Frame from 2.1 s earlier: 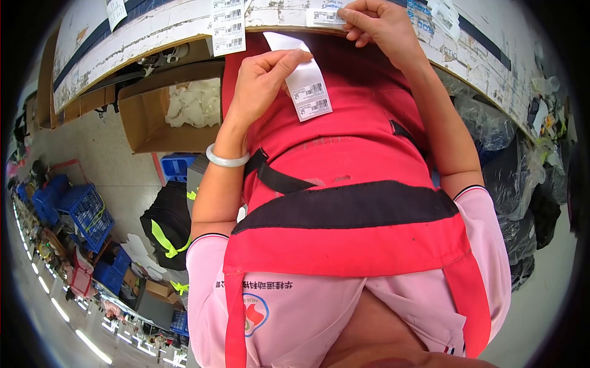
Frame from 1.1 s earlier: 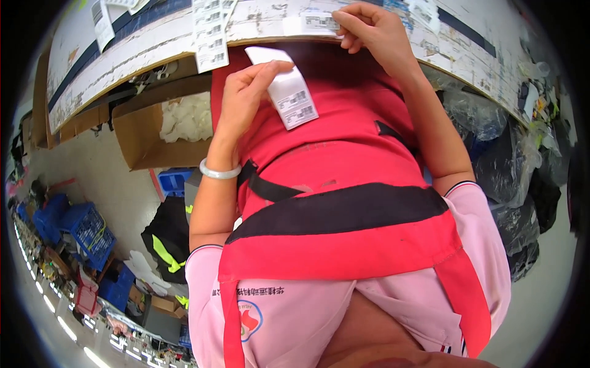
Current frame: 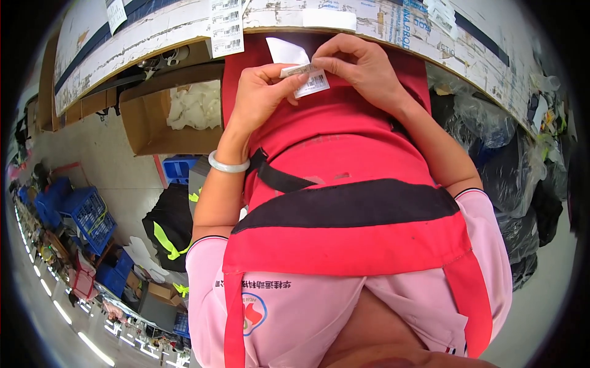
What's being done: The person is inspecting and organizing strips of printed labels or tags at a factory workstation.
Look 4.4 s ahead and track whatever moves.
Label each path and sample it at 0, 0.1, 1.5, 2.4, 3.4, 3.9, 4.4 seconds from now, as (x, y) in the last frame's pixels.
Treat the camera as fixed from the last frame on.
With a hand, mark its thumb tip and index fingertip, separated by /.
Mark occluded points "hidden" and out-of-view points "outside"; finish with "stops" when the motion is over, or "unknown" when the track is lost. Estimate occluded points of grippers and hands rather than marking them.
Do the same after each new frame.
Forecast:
white label backing strip: (295, 67) (295, 67) (298, 79) (295, 66) (284, 59) (292, 71) (292, 72)
small barcode label: (297, 70) (297, 71) (320, 16) (438, 18) hidden hidden hidden
small barcode label: (312, 85) (311, 86) (307, 107) (311, 99) (310, 71) (324, 16) (322, 17)
left hand: (304, 77)/(306, 71) (301, 75)/(305, 75) (288, 58)/(303, 69) (300, 76)/(304, 63) (293, 73)/(303, 76) (288, 64)/(304, 76) (290, 67)/(304, 77)
right hand: (319, 62)/(319, 60) (321, 60)/(319, 57) (338, 11)/(339, 17) (441, 20)/(442, 22) (324, 57)/(322, 56) (342, 10)/(343, 16) (340, 11)/(341, 17)

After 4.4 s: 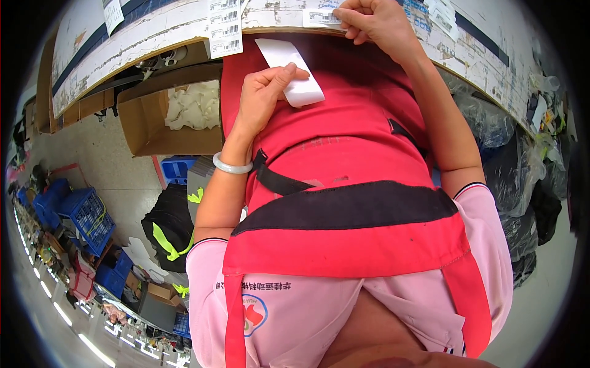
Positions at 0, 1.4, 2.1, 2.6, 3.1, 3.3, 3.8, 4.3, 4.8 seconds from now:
white label backing strip: (292, 73) (169, 125) hidden hidden hidden hidden hidden hidden hidden
white label backing strip: (225, 25) (225, 25) (262, 55) (279, 85) (280, 87) (284, 93) (304, 78) (297, 77) (298, 78)
small barcode label: hidden hidden hidden (275, 55) (277, 60) (285, 68) (314, 37) (327, 16) (323, 15)
small barcode label: hidden hidden hidden hidden hidden hidden (312, 63) (301, 58) (302, 60)
left hand: (291, 67)/(305, 78) (192, 101)/(175, 100) (252, 72)/(264, 66) (289, 63)/(294, 63) (290, 62)/(290, 57) (298, 70)/(294, 59) (307, 66)/(308, 62) (292, 60)/(297, 57) (294, 62)/(299, 59)
right hand: (341, 11)/(342, 17) (447, 17)/(449, 10) (280, 87)/(286, 91) (299, 44)/(298, 46) (304, 59)/(295, 61) (301, 73)/(293, 77) (334, 29)/(329, 31) (345, 11)/(346, 16) (341, 12)/(342, 17)

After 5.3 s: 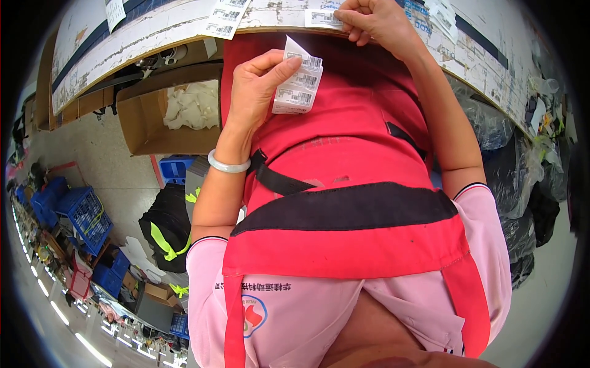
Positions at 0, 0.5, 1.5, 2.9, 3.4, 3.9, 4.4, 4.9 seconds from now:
white label backing strip: (299, 79) (298, 78) (297, 75) (295, 78) (294, 78) (292, 77) (278, 80) (293, 74)
small barcode label: (303, 61) (305, 59) (308, 55) (326, 18) (323, 17) (333, 16) (436, 20) hidden
small barcode label: hidden hidden hidden (296, 108) (296, 108) (298, 107) (296, 109) (306, 102)
right hand: (342, 13)/(343, 17) (339, 12)/(342, 18) (344, 46)/(338, 46) (342, 11)/(344, 18) (340, 11)/(344, 17) (356, 11)/(353, 17) (446, 27)/(457, 29) (314, 76)/(315, 81)

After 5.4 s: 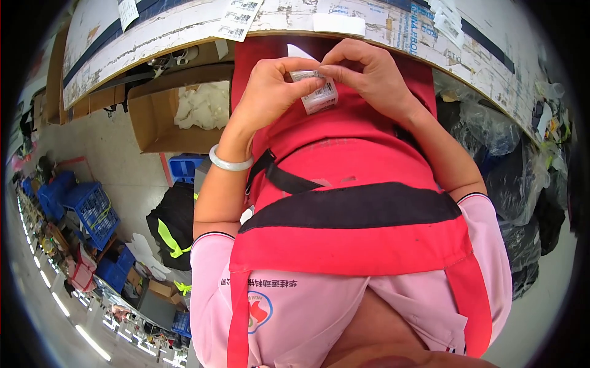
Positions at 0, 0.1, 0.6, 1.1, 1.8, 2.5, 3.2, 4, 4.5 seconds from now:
white label backing strip: (313, 82) (319, 84) (305, 82) (305, 82) (304, 82) (303, 75) (311, 78) (307, 81) (308, 81)
small barcode label: (307, 75) (314, 69) (334, 20) (333, 22) (331, 22) (443, 25) hidden hidden hidden
small barcode label: (318, 93) (322, 91) (306, 86) (306, 86) (306, 86) (304, 77) (305, 70) (333, 21) (332, 22)
small barcode label: (321, 105) (323, 103) (311, 99) (310, 99) (310, 100) (310, 93) (318, 86) (312, 96) (313, 97)
left hand: (321, 81)/(322, 73) (320, 78)/(323, 76) (300, 57)/(311, 60) (302, 58)/(312, 59) (298, 55)/(311, 60) (295, 63)/(304, 57) (314, 75)/(317, 65) (298, 56)/(311, 63) (301, 59)/(314, 63)
right hand: (330, 65)/(328, 65) (335, 57)/(333, 56) (352, 15)/(353, 21) (351, 16)/(351, 20) (349, 15)/(351, 22) (453, 34)/(463, 36) (328, 60)/(325, 59) (351, 17)/(352, 21) (350, 17)/(351, 22)

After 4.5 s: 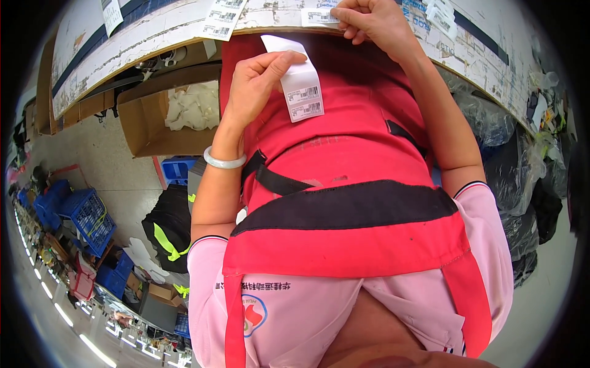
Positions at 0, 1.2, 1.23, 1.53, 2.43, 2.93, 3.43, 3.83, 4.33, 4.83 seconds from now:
white label backing strip: (297, 78) (292, 75) (294, 74) (291, 61) (287, 71) (289, 72) (289, 74) (287, 73) (299, 68) (283, 59)
small barcode label: (320, 17) (435, 17) (435, 17) hidden hidden hidden hidden hidden hidden hidden
small barcode label: (302, 94) (302, 88) (302, 87) (295, 62) (321, 16) (320, 16) (317, 16) (363, 14) (443, 17) hidden
small barcode label: (305, 110) (310, 103) (310, 103) (307, 78) (298, 98) (299, 99) (299, 100) (298, 100) (316, 87) (296, 70)
left hand: (289, 56)/(302, 60) (290, 70)/(297, 59) (290, 69)/(296, 59) (294, 67)/(299, 59) (280, 55)/(295, 63) (282, 58)/(295, 66) (283, 58)/(297, 66) (276, 58)/(294, 67) (297, 73)/(304, 62) (298, 80)/(301, 74)
right hand: (338, 11)/(340, 16) (418, 22)/(420, 23) (396, 24)/(396, 22) (316, 60)/(316, 66) (340, 11)/(340, 17) (339, 11)/(338, 17) (336, 10)/(337, 18) (385, 13)/(378, 17) (436, 25)/(440, 27) (316, 63)/(316, 63)

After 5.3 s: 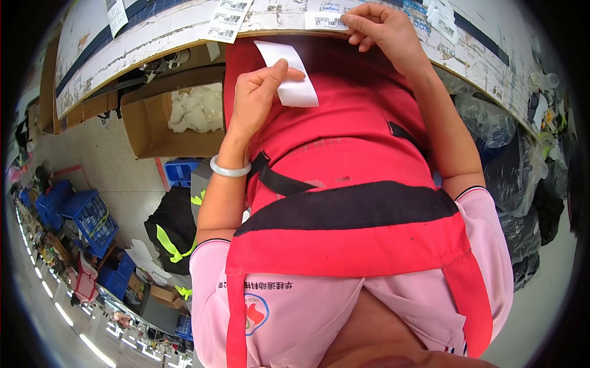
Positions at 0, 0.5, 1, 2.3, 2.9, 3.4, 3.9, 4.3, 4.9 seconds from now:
white label backing strip: (290, 75) (291, 74) (294, 75) (260, 87) (179, 124) hidden hidden hidden hidden
barcode label strip: (228, 19) (228, 19) (228, 19) (228, 19) (228, 19) (230, 9) (226, 70) (278, 91) (286, 97)
small barcode label: (329, 21) (324, 19) (323, 19) (440, 23) hidden hidden hidden hidden hidden
left hand: (284, 63)/(300, 76) (285, 64)/(301, 76) (289, 66)/(302, 76) (251, 79)/(256, 69) (189, 121)/(171, 122) (219, 92)/(217, 86) (236, 52)/(252, 51) (288, 65)/(294, 60) (303, 69)/(304, 56)
right hand: (347, 17)/(346, 21) (342, 12)/(343, 18) (340, 13)/(341, 19) (453, 30)/(455, 29) (387, 8)/outside (242, 39)/(239, 36) (262, 112)/(258, 104) (301, 45)/(298, 46) (307, 76)/(299, 83)

